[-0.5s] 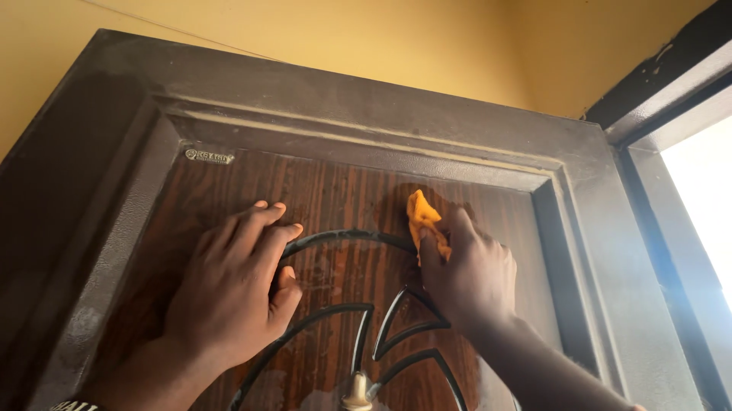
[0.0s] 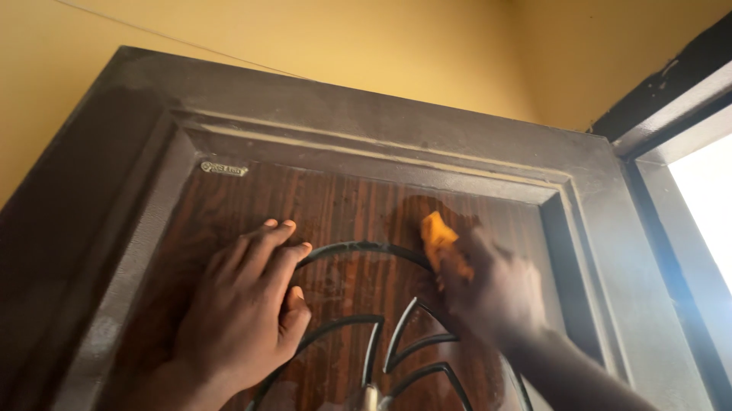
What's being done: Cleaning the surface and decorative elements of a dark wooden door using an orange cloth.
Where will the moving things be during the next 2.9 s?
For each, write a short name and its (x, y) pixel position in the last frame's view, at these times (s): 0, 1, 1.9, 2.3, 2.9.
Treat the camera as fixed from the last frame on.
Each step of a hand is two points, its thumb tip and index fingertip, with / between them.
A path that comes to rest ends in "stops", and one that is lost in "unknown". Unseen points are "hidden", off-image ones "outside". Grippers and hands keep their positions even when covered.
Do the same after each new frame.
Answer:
orange cloth: (440, 240) (425, 206) (419, 210) (417, 214) (421, 226)
left hand: (294, 289)/(299, 244) (306, 266)/(296, 248) (301, 256)/(303, 209) stops
right hand: (437, 256)/(454, 254) (428, 213)/(446, 213) (426, 211)/(443, 217) (427, 217)/(444, 219) (425, 232)/(447, 232)

